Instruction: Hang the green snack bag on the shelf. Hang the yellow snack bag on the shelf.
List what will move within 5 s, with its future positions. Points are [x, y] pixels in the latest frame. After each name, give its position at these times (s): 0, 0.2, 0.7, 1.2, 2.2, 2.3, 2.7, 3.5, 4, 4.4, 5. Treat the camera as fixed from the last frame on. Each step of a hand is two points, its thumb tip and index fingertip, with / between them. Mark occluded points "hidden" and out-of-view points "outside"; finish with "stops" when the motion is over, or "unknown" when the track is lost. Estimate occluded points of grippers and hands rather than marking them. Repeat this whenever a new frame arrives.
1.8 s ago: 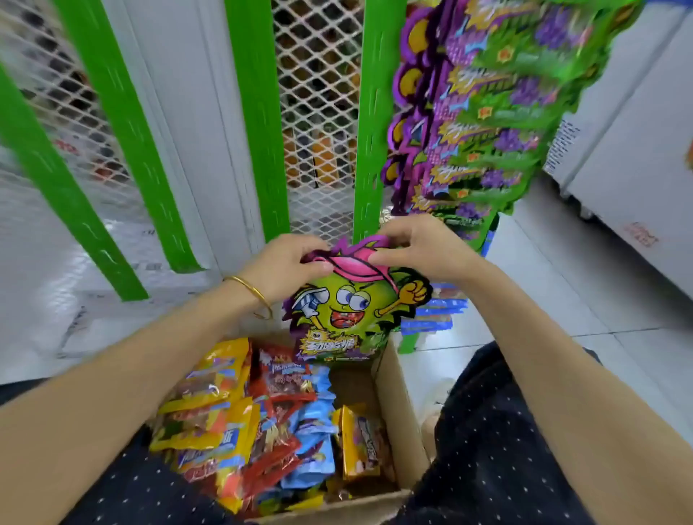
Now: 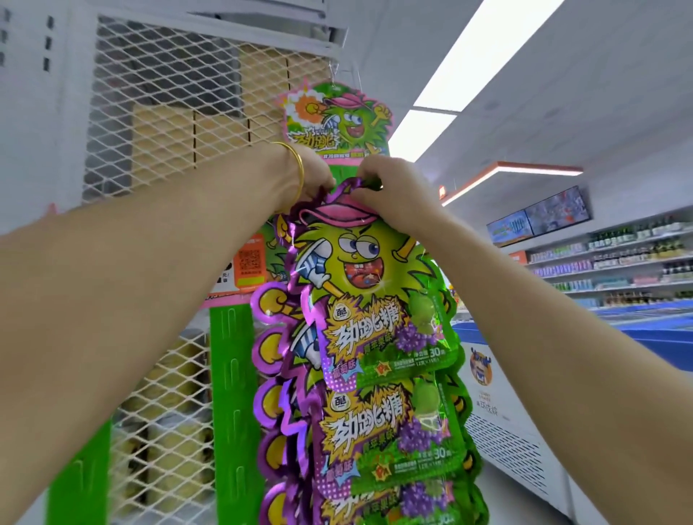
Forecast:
green cartoon snack bag: [370, 292] [368, 301] [368, 320] [368, 322] hidden hidden hidden hidden hidden hidden hidden
left hand: [333, 182]/[331, 198] [331, 186]/[333, 198] [333, 209]/[337, 208] [329, 224]/[329, 198] unknown
right hand: [351, 190]/[360, 185] [353, 196]/[361, 194] [353, 222]/[372, 214] [356, 223]/[374, 202] unknown

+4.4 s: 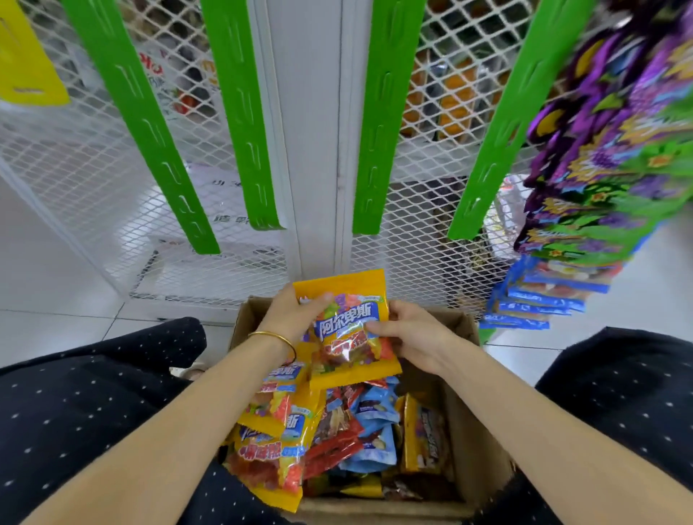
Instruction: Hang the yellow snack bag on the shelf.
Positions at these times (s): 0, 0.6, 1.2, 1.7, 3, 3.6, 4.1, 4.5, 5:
yellow snack bag: [346, 328] [480, 264] [471, 252] [465, 264] [456, 250] stops
yellow snack bag: [424, 434] [424, 434] [424, 434] [424, 434] [424, 434] [435, 447] [439, 343] [474, 255] [484, 233]
left hand: [329, 296]/[322, 300] [467, 187]/[458, 179] [489, 183]/[466, 211] [482, 185]/[451, 218] [393, 311]/[397, 288] [391, 325]/[398, 308] [435, 335]/[426, 336] [469, 172]/[459, 154] [495, 155]/[472, 176]
right hand: [363, 326]/[361, 309] [492, 224]/[488, 236] [501, 201]/[487, 219] [492, 220]/[483, 240] [417, 403]/[409, 375] [422, 405]/[421, 401] [459, 301]/[458, 300] [492, 225]/[498, 227] [503, 182]/[498, 189]

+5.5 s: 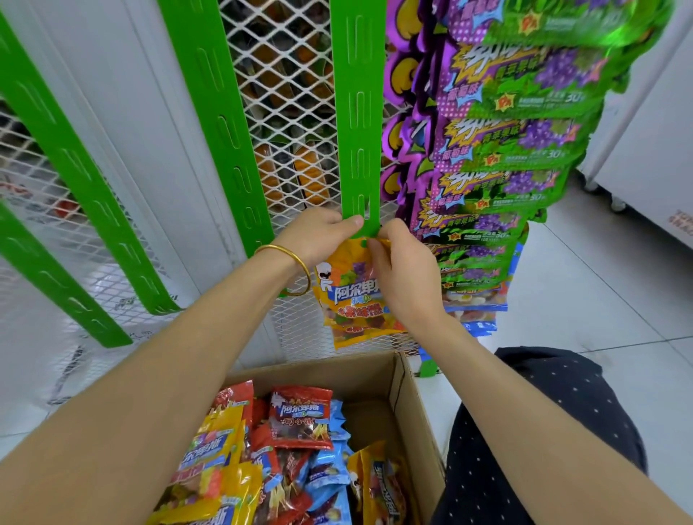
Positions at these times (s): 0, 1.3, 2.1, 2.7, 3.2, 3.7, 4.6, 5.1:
yellow snack bag: [355, 292] [359, 286] [364, 264] stops
yellow snack bag: [379, 487] [379, 487] [379, 487] [379, 505] [367, 446] [358, 343] [359, 264] [351, 271]
left hand: [366, 216]/[348, 242] [332, 249]/[334, 230] [291, 357]/[271, 315] [298, 381]/[283, 336] [345, 425]/[347, 401] [343, 255]/[340, 239] [367, 167]/[332, 199] [347, 204]/[340, 222]
right hand: [371, 236]/[379, 241] [388, 299]/[391, 281] [366, 467]/[356, 443] [370, 469]/[360, 462] [370, 419]/[367, 412] [378, 299]/[379, 309] [375, 198]/[389, 207] [377, 225]/[384, 207]

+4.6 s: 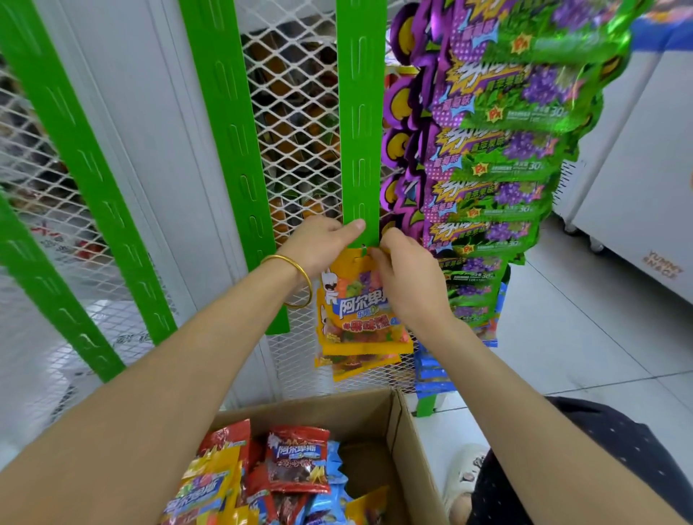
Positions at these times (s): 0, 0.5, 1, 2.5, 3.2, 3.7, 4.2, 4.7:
yellow snack bag: [368, 508] [368, 508] [368, 508] [368, 508] [357, 499] [337, 486] [370, 333] [367, 261]
left hand: [366, 217]/[336, 245] [347, 248]/[341, 264] [346, 307]/[311, 290] [307, 404]/[294, 369] [323, 456]/[327, 433] [341, 429]/[344, 426] [338, 228]/[331, 205] [366, 174]/[345, 207]
right hand: [373, 243]/[386, 252] [375, 267]/[381, 251] [387, 343]/[406, 318] [373, 455]/[372, 433] [373, 499]/[373, 491] [365, 390]/[367, 391] [383, 282]/[380, 288] [383, 195]/[389, 204]

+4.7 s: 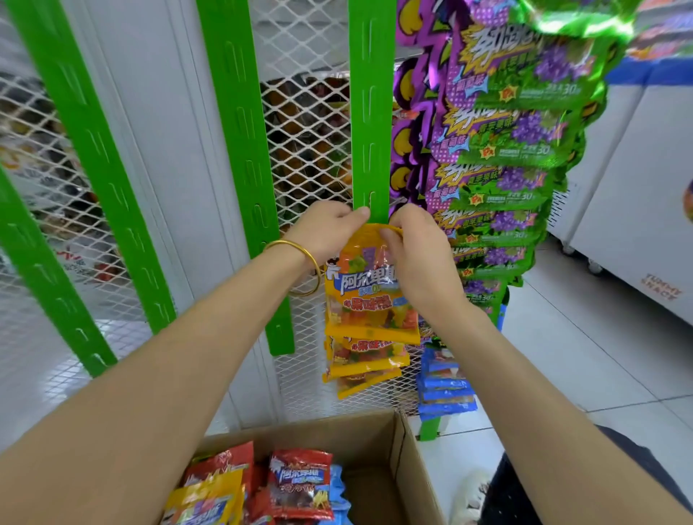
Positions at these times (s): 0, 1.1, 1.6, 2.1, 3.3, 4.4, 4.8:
yellow snack bag: [371, 284] [363, 334] stops
yellow snack bag: outside outside outside outside [337, 426] [366, 245] [364, 263]
left hand: [369, 203]/[350, 233] [313, 300]/[294, 262] [290, 438]/[291, 410] [297, 435]/[299, 411] [293, 433]/[292, 429] [368, 153]/[348, 181] [367, 156]/[344, 190]
right hand: [385, 223]/[392, 231] [388, 345]/[395, 320] outside outside [360, 428]/[357, 411] [383, 171]/[389, 178] [380, 191]/[390, 203]

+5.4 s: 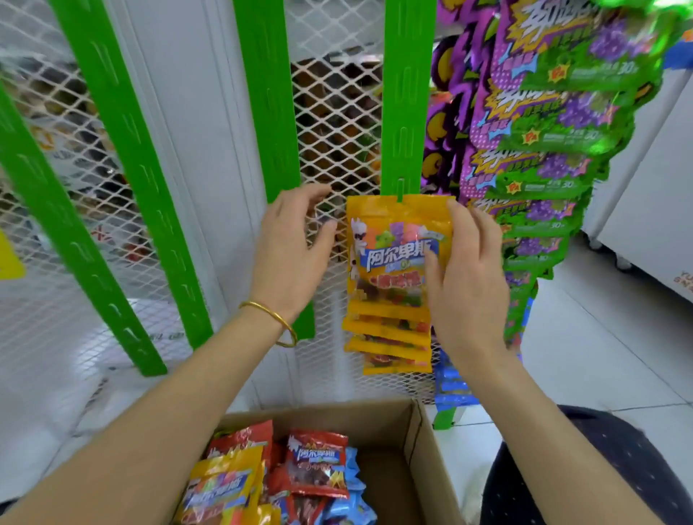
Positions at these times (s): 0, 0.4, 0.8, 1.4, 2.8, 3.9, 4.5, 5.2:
yellow snack bag: [220, 489] [220, 489] [213, 506] [313, 382] [401, 215] [376, 233] stops
yellow snack bag: [254, 514] [254, 514] [254, 514] [254, 514] [254, 514] [254, 514] [230, 493] [463, 187]
left hand: [333, 217]/[331, 183] [229, 385]/[238, 374] [206, 378]/[218, 369] [296, 343]/[292, 345] [402, 90]/[390, 121] [229, 392]/[239, 380] [263, 414]/[257, 430] [386, 68]/[380, 60]
right hand: [434, 245]/[455, 202] [271, 471]/[275, 446] [236, 466]/[268, 449] [328, 337]/[338, 320] [442, 160]/[426, 136] [278, 470]/[287, 471] [286, 445]/[299, 438] [461, 147]/[432, 130]

